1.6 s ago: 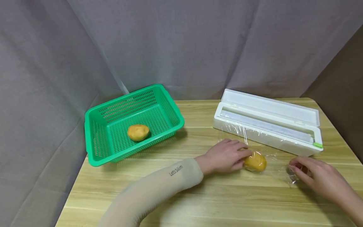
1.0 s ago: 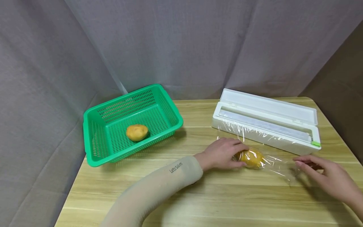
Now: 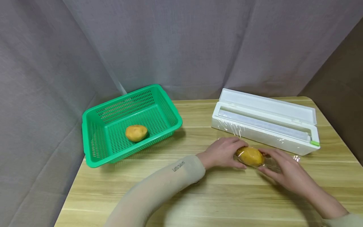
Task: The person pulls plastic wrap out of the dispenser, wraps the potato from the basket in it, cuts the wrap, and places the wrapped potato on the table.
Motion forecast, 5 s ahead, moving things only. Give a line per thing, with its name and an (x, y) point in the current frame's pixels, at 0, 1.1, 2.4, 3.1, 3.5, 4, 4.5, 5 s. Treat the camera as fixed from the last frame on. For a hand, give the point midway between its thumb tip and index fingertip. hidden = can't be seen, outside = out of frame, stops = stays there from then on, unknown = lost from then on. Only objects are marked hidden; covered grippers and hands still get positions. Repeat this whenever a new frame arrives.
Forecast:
yellow potato: (250, 156) (251, 159) (250, 149) (252, 148) (251, 147) (251, 146) (252, 143) (254, 141)
clear plastic wrap sheet: (255, 149) (255, 150) (253, 147) (253, 146) (254, 145) (254, 144) (254, 142) (255, 140)
left hand: (252, 156) (250, 157) (252, 147) (253, 147) (253, 146) (254, 144) stops
right hand: (263, 159) (261, 161) (261, 150) (261, 147) (266, 144) (264, 147) (261, 145) (262, 143)

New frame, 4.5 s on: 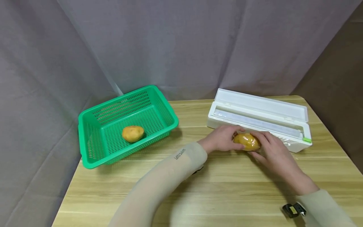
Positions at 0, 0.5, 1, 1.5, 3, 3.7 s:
yellow potato: (247, 141) (249, 140) (249, 139) (249, 138) (263, 114) (270, 99)
clear plastic wrap sheet: (249, 141) (250, 138) (250, 139) (250, 138) (264, 116) (269, 105)
left hand: (250, 138) (248, 139) (248, 139) (250, 138) (257, 114) (263, 99)
right hand: (256, 143) (257, 141) (256, 140) (255, 138) (270, 114) (280, 99)

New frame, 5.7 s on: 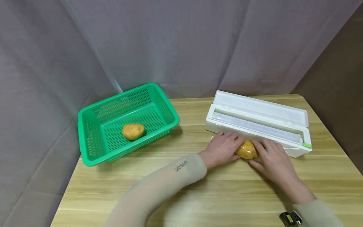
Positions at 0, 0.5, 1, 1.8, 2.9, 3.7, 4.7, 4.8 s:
clear plastic wrap sheet: (247, 148) (246, 147) (247, 147) (248, 148) (235, 142) stops
left hand: (247, 148) (245, 148) (245, 148) (245, 149) (281, 141) (311, 144) stops
right hand: (255, 149) (252, 150) (253, 149) (258, 149) (307, 139) (306, 140) (306, 143) (307, 143)

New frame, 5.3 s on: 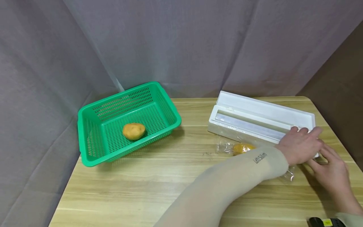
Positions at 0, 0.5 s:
left hand: (321, 151) (312, 149)

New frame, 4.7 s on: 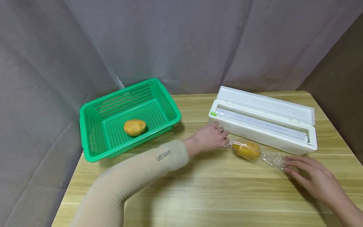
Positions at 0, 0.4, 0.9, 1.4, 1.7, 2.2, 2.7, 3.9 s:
yellow potato: (246, 149) (246, 148) (248, 145) (251, 145) (250, 146) (238, 155) (229, 158) (215, 162)
clear plastic wrap sheet: (252, 151) (252, 149) (254, 146) (254, 146) (252, 147) (237, 156) (226, 162) (215, 165)
left hand: (228, 139) (226, 142) (238, 140) (248, 143) (248, 143) (236, 155) (225, 156) (219, 160)
right hand: (289, 166) (290, 160) (292, 154) (267, 150) (265, 151) (252, 152) (242, 154) (236, 155)

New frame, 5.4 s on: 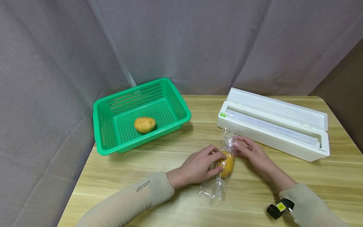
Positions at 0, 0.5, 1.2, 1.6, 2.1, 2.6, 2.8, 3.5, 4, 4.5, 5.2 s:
yellow potato: (225, 164) (225, 164) (225, 164) (226, 166) (227, 167) (226, 167) (226, 167) (228, 165) (228, 167) (223, 167) (215, 160)
clear plastic wrap sheet: (223, 165) (224, 165) (222, 168) (222, 170) (223, 170) (223, 169) (224, 167) (228, 162) (229, 165) (224, 165) (217, 155)
left hand: (230, 163) (230, 163) (226, 155) (230, 160) (231, 161) (231, 161) (232, 163) (232, 165) (230, 161) (226, 156) (222, 162)
right hand: (239, 140) (238, 143) (235, 160) (237, 166) (235, 167) (234, 171) (235, 170) (238, 160) (241, 162) (237, 168) (233, 163)

